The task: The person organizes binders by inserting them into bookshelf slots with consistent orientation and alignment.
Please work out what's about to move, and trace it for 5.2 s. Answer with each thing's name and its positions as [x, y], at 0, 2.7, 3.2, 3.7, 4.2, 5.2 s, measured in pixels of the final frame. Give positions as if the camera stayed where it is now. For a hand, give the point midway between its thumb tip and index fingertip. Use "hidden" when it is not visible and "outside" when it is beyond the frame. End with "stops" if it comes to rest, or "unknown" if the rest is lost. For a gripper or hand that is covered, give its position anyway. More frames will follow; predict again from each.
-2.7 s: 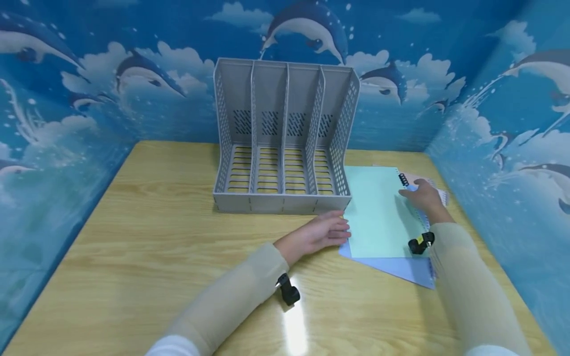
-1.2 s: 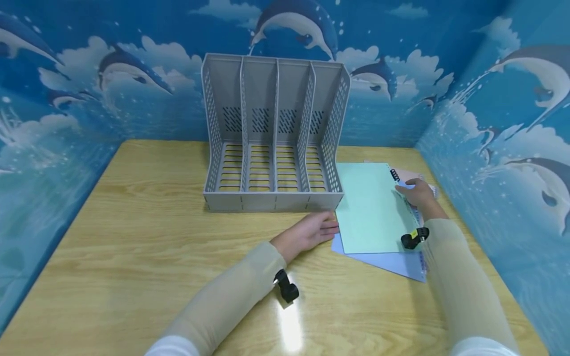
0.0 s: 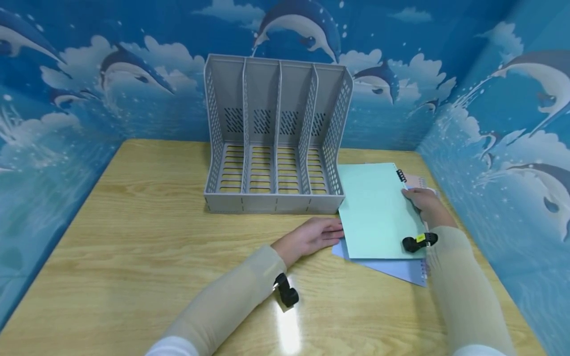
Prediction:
mint green spiral notebook: [378, 211] [377, 191] [366, 190] [351, 189] [335, 187] [308, 183]
left hand: [340, 223] [337, 222] [326, 214] [309, 208] [291, 203] [264, 189]
right hand: [404, 191] [412, 176] [403, 175] [391, 171] [376, 167] [351, 164]

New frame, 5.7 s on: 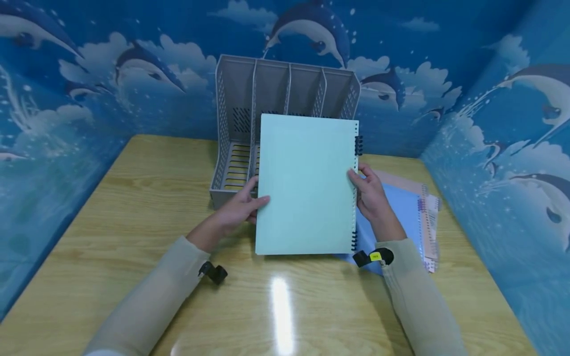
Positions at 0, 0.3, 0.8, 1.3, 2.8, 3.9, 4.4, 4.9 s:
mint green spiral notebook: [307, 185] [308, 184] [306, 184] [303, 185] [305, 181] [319, 168] [329, 155] [338, 140]
left hand: [263, 185] [263, 184] [261, 184] [259, 186] [214, 165] [220, 173] stops
right hand: [350, 168] [344, 168] [339, 172] [337, 182] [338, 180] [352, 169] [364, 160] [371, 153]

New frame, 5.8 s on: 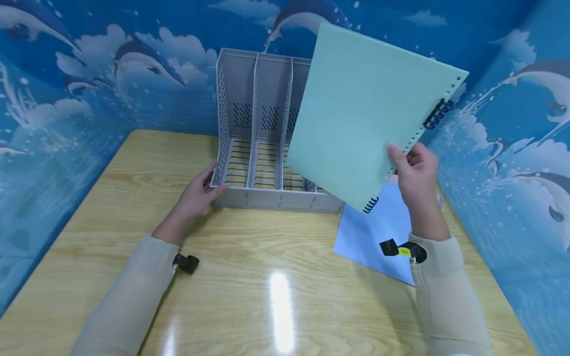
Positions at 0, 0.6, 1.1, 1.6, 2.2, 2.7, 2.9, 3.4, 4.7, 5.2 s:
mint green spiral notebook: [367, 116] [390, 108] [398, 111] [399, 113] [403, 114] [403, 115] [394, 113] [381, 111] [367, 113] [359, 117]
right hand: [392, 139] [410, 134] [417, 134] [420, 134] [426, 133] [420, 133] [410, 130] [397, 125] [371, 137] [365, 145]

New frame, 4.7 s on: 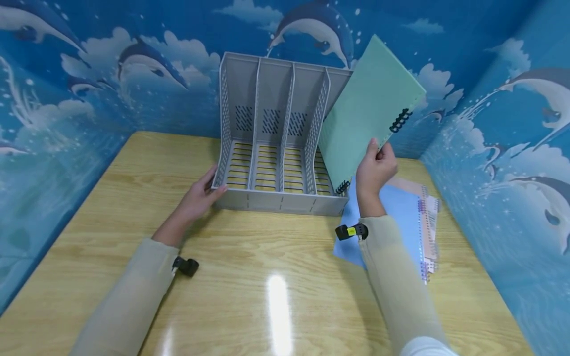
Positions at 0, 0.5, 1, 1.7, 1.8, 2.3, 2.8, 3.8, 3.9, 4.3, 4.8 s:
mint green spiral notebook: [367, 117] [360, 120] [354, 124] [350, 127] [350, 127] [350, 131] [351, 128] stops
right hand: [372, 140] [365, 148] [361, 155] [356, 158] [356, 158] [354, 160] [355, 161] [355, 154] [355, 154] [356, 156] [362, 158]

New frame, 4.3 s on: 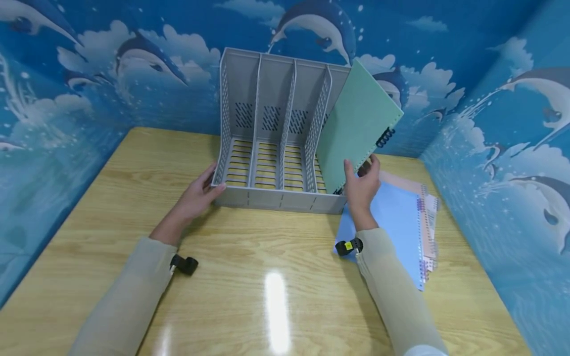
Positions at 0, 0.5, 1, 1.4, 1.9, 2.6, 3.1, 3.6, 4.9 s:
left hand: [218, 171] [218, 171] [218, 171] [208, 163] [214, 162] [267, 187] [294, 212] [304, 218] [316, 223]
right hand: [357, 155] [363, 157] [368, 162] [377, 171] [384, 176] [391, 183] [397, 187] [403, 191] [419, 207]

